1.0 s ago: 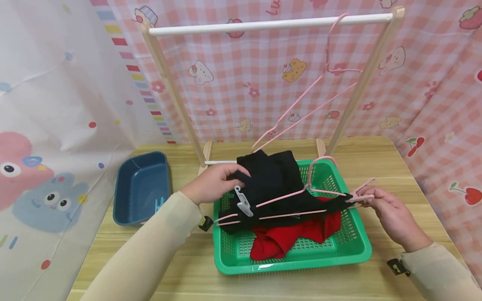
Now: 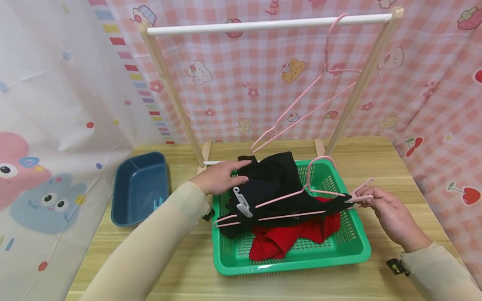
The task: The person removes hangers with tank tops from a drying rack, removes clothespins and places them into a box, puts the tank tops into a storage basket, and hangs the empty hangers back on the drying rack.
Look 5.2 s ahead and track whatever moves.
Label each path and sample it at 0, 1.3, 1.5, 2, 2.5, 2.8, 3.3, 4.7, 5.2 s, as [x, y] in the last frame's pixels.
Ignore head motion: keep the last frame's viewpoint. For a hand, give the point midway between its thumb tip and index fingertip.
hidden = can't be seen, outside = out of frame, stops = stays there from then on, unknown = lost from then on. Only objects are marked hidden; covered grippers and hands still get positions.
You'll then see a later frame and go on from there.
black tank top: [273, 191] [275, 197] [276, 197] [276, 198] [274, 200] [274, 201] [272, 200] stops
pink wire hanger: [304, 191] [303, 194] [303, 194] [302, 189] [299, 188] [296, 186] [291, 182] [273, 174] [275, 179]
gray clothespin: [242, 203] [242, 203] [242, 203] [242, 203] [242, 203] [236, 202] [230, 196] [218, 189] [221, 190]
left hand: [249, 168] [250, 194] [248, 195] [240, 182] [234, 183] [236, 198] [232, 196] [224, 189] [227, 191]
right hand: [352, 195] [352, 195] [352, 195] [351, 194] [348, 194] [347, 193] [342, 193] [330, 195] [325, 198]

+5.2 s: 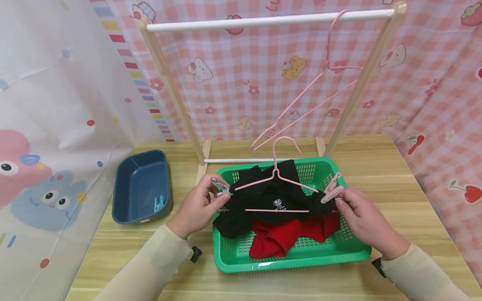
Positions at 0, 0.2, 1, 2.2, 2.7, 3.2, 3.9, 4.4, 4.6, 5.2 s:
gray clothespin: [221, 188] [222, 188] [225, 190] [221, 188] [209, 184] [186, 178] [161, 181] [156, 184] [155, 185] [154, 190]
left hand: [228, 189] [229, 189] [230, 189] [225, 185] [215, 181] [194, 176] [168, 170] [161, 176] [161, 178] [162, 193]

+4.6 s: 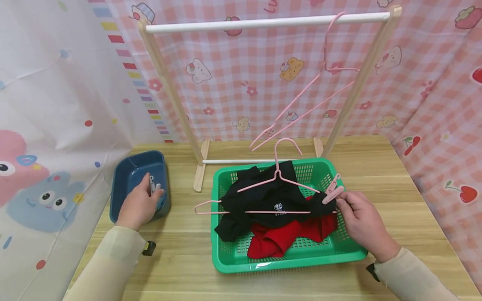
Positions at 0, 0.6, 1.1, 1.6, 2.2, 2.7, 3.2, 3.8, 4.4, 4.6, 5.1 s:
gray clothespin: [154, 186] [152, 191] [153, 194] [154, 195] [148, 194] [147, 195] [144, 195] [146, 196] [147, 197] [148, 197] hidden
left hand: [159, 179] [160, 194] [158, 197] [158, 197] [152, 196] [149, 198] [146, 198] [147, 200] [147, 200] [147, 198] [149, 187]

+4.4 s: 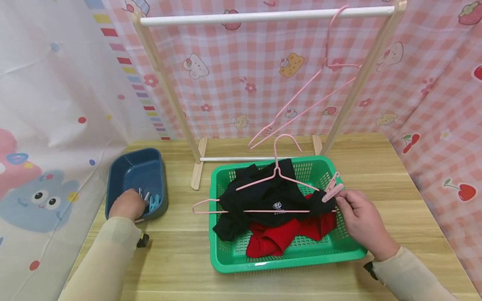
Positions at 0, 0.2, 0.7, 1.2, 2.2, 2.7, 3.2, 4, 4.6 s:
black tank top: [270, 197] [269, 197] [269, 197] [269, 197] [269, 198] [269, 197] [269, 198] [272, 193] [268, 187]
left hand: [144, 198] [144, 196] [146, 186] [156, 178] [190, 179] [213, 190] [230, 194] [265, 208] [282, 208]

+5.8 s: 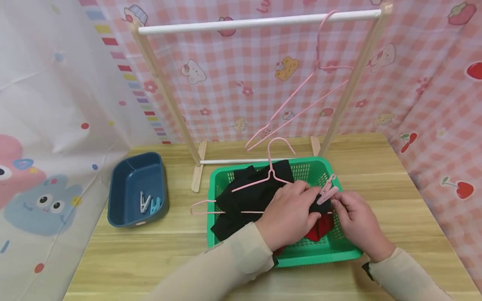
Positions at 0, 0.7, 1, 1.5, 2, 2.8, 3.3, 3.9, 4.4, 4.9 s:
black tank top: [258, 196] [260, 197] [260, 197] [260, 197] [258, 197] [287, 195] [264, 198] stops
pink clothespin: [327, 191] [334, 194] [339, 196] [337, 196] [333, 196] [275, 196] [217, 194] [168, 195] [139, 195] [138, 196]
left hand: [316, 200] [327, 195] [333, 198] [331, 199] [329, 197] [277, 197] [223, 193] [166, 189] [146, 186] [143, 187]

